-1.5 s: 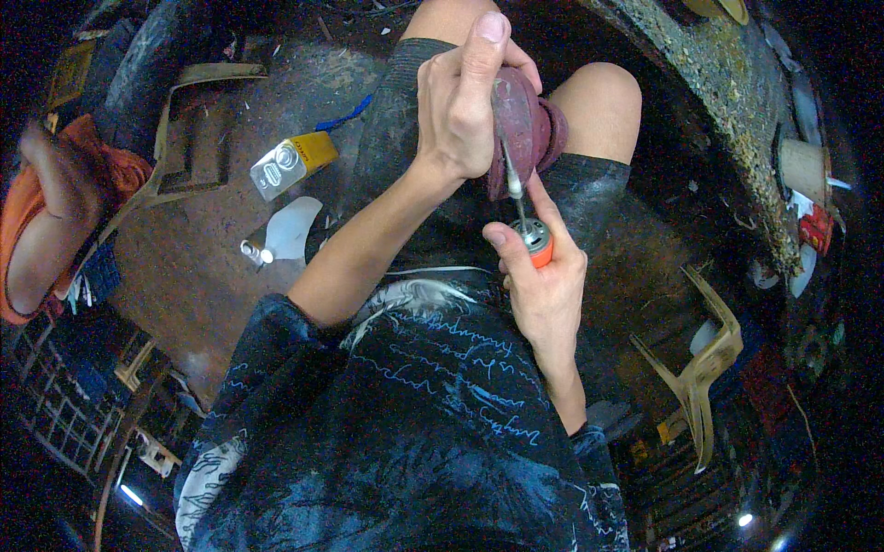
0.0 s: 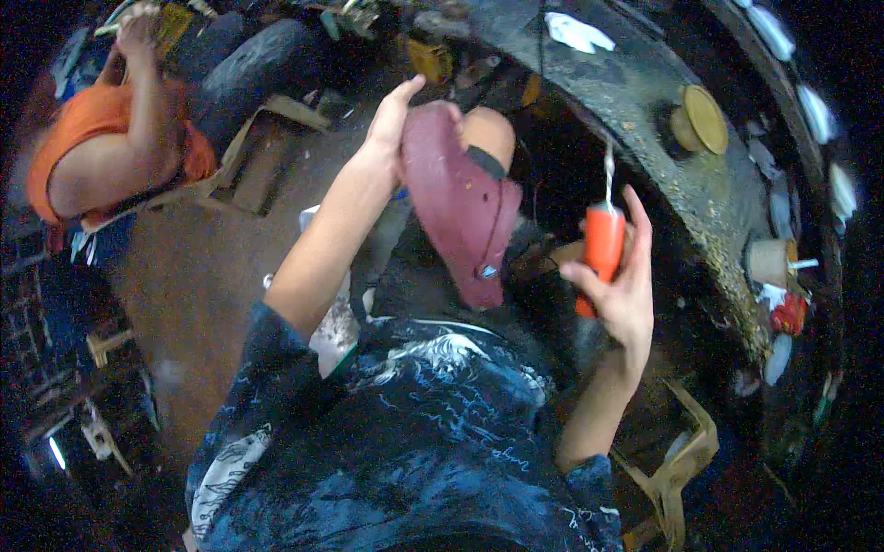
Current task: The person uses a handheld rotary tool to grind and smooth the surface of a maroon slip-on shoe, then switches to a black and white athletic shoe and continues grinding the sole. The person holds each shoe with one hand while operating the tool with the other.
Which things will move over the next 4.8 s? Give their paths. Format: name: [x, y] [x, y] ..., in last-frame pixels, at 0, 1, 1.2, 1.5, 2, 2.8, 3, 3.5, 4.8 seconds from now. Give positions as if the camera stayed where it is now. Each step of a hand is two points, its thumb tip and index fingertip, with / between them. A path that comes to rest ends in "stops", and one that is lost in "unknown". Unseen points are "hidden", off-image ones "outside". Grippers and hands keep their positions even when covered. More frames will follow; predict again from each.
maroon slip-on clog: [461, 204] [521, 233] [527, 245] [504, 238] [486, 224] [526, 247] [540, 252] [554, 258] [540, 262]
orange rotary tool: [601, 255] [643, 95] stops
left hand: [416, 76]/[451, 114] [533, 88]/[567, 119] [547, 186]/[563, 161] [509, 193]/[524, 164] [528, 121]/[500, 105] [469, 355]/[476, 323] [479, 285]/[478, 276] [530, 292]/[532, 227] [542, 274]/[525, 180]
right hand: [561, 265]/[626, 191] [497, 264]/[551, 192] [513, 258]/[555, 205] [494, 252]/[527, 199] [477, 239]/[509, 185] [553, 217]/[531, 213] [573, 225]/[545, 216] [583, 233]/[558, 224] [552, 261]/[573, 213]

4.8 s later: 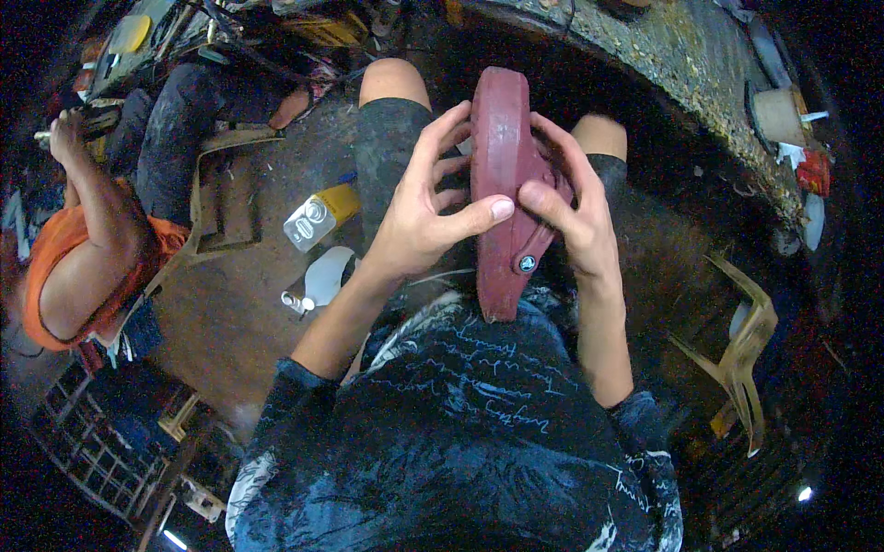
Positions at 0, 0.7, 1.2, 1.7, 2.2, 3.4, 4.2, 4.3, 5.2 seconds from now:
maroon slip-on clog: [508, 193] [541, 158] [540, 159] [528, 132] [535, 103] [518, 84] [509, 77] [507, 72] [591, 161]
left hand: [509, 209]/[460, 109] [514, 265]/[480, 96] [518, 260]/[469, 94] [529, 200]/[419, 50] [536, 176]/[407, 20] [401, 67]/[417, 42] [412, 87]/[370, 50] [443, 103]/[363, 56] [611, 288]/[520, 49]
right hand: [518, 190]/[531, 122] [515, 224]/[582, 107] [530, 233]/[590, 116] [547, 253]/[614, 110] [558, 281]/[615, 108] [706, 203]/[643, 107] [689, 207]/[652, 96] [698, 206]/[649, 94] [617, 183]/[589, 119]

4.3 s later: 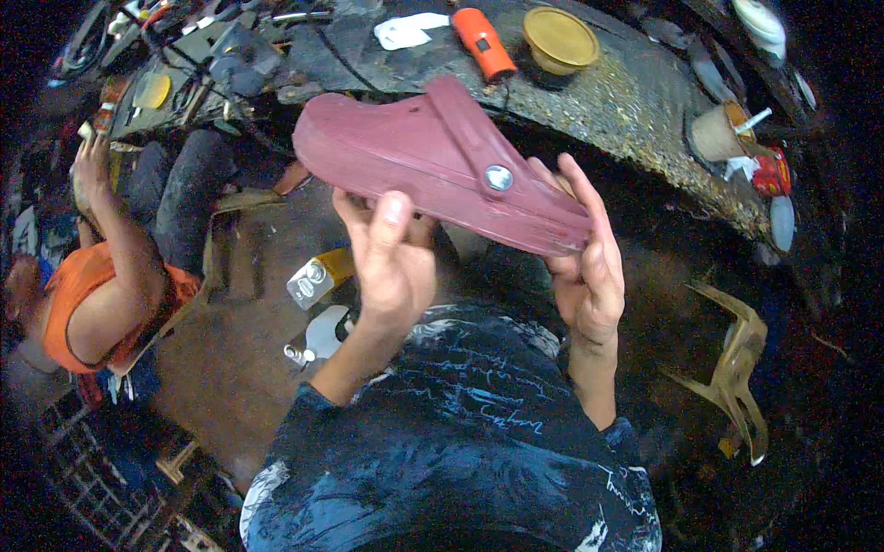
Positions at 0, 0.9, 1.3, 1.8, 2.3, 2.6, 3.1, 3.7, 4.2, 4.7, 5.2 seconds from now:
maroon slip-on clog: [442, 168] [516, 224] [573, 261] [642, 266] [499, 206] hidden hidden hidden hidden hidden hidden
black and white athletic shoe: [761, 28] [761, 28] [761, 28] [761, 28] [761, 28] [761, 28] [761, 28] [761, 28] [777, 112] [649, 88] [287, 129]
left hand: [395, 200]/[346, 158] [518, 317]/[436, 162] [541, 364]/[559, 269] [508, 346]/[552, 248] [343, 118]/[439, 114] [452, 171]/[457, 180] [470, 209]/[472, 228] [475, 198]/[471, 221] [427, 240]/[399, 206] [641, 345]/[569, 151] [365, 254]/[245, 181]
right hand: [586, 246]/[564, 159] [559, 234]/[536, 182] [586, 201]/[590, 165] [721, 234]/[742, 189] [579, 234]/[577, 190] [782, 240]/[790, 196] unknown

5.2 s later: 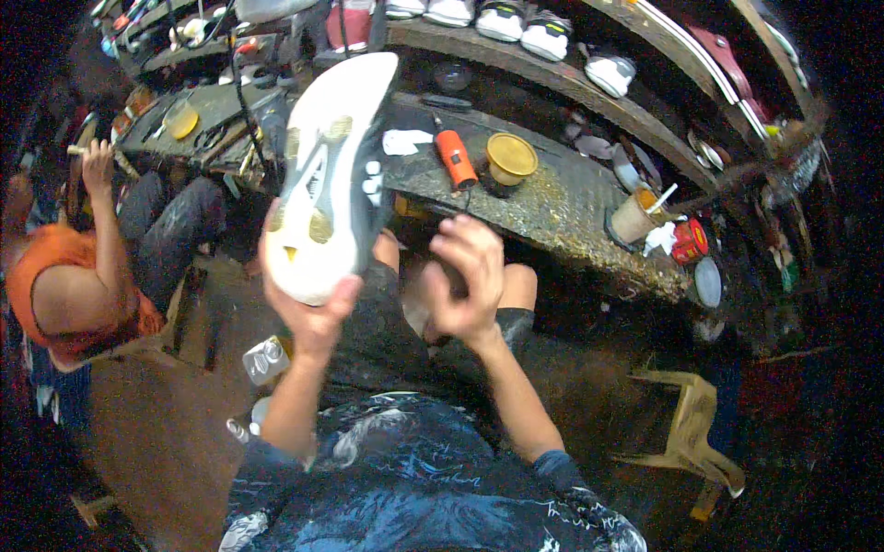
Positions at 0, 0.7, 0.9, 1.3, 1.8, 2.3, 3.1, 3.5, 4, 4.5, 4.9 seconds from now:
orange rotary tool: [456, 157] [459, 181] [491, 266] [510, 301] [506, 304] [483, 304] [428, 318] [443, 324] [424, 328] stops
black and white athletic shoe: [331, 177] [375, 191] [397, 188] [421, 155] [433, 154] [436, 164] stops
left hand: [366, 280]/[278, 209] [408, 278]/[337, 199] [425, 268]/[364, 187] [433, 210]/[411, 146] [443, 225]/[452, 157] [450, 237]/[468, 227] [375, 224]/[409, 228] [410, 244]/[439, 234] [391, 234]/[422, 241] [379, 235]/[429, 254] [415, 257]/[426, 242]
right hand: [423, 266]/[440, 233] [450, 191]/[470, 164] [488, 251]/[491, 228] [488, 315]/[529, 263] [486, 318]/[526, 264] [479, 320]/[500, 260] [424, 346]/[450, 275] [426, 349]/[454, 277] [419, 351]/[444, 279] [413, 349]/[441, 287] [404, 333]/[441, 289]

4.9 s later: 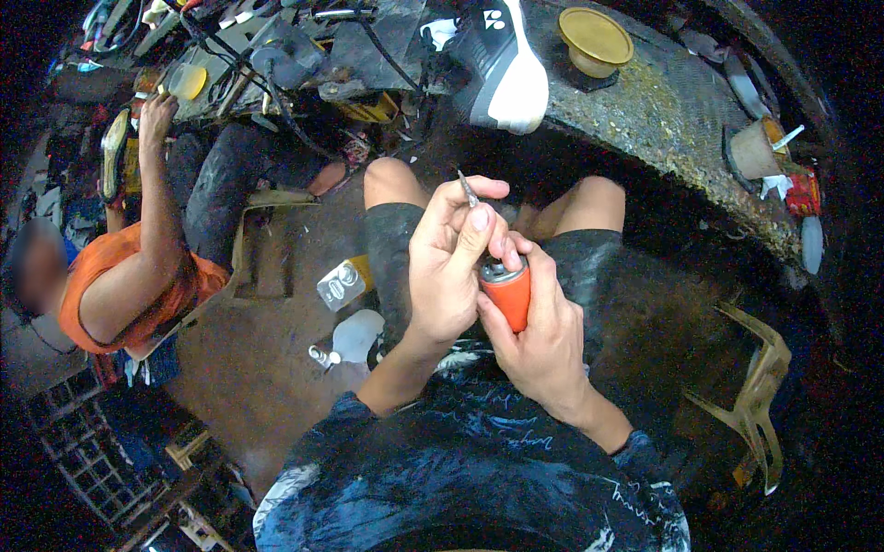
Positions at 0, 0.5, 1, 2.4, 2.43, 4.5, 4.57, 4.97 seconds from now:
orange rotary tool: [507, 293] [497, 294] [502, 293] [494, 308] [494, 309] [477, 300] [476, 299] [493, 295]
left hand: [483, 205]/[498, 178] [450, 191]/[496, 189] [460, 205]/[470, 178] [464, 220]/[473, 209] [461, 217]/[473, 209] [432, 216]/[459, 218] [429, 213]/[456, 219] [431, 213]/[483, 196]
right hand: [475, 295]/[522, 236] [476, 299]/[519, 241] [482, 295]/[525, 237] [488, 314]/[502, 258] [488, 315]/[501, 259] [474, 304]/[485, 250] [472, 303]/[483, 251] [483, 297]/[497, 252]

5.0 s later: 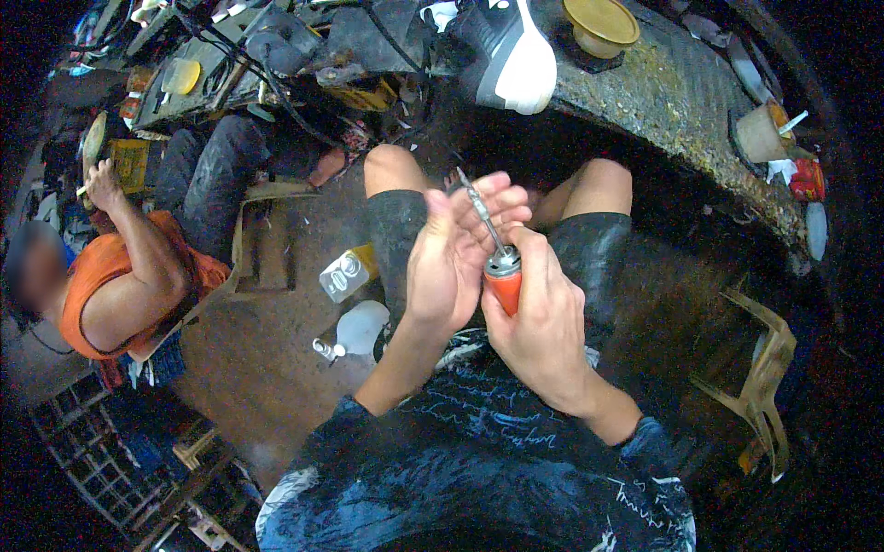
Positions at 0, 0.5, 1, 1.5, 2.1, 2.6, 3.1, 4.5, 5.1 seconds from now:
orange rotary tool: [504, 280] [490, 285] [504, 288] [507, 309] [493, 312] [455, 278] [460, 279] [630, 424] [627, 209]
left hand: [438, 195]/[491, 177] [421, 197]/[453, 185] [413, 211]/[474, 164] [449, 202]/[467, 184] [419, 191]/[464, 171] [378, 196]/[402, 181] [350, 186]/[401, 160] [306, 446]/[280, 449] [375, 252]/[370, 244]
right hand: [494, 282]/[508, 235] [485, 290]/[492, 235] [482, 295]/[499, 240] [463, 312]/[477, 232] [453, 304]/[481, 246] [420, 298]/[434, 237] [422, 286]/[438, 239] [602, 478]/[557, 412] [618, 240]/[605, 181]

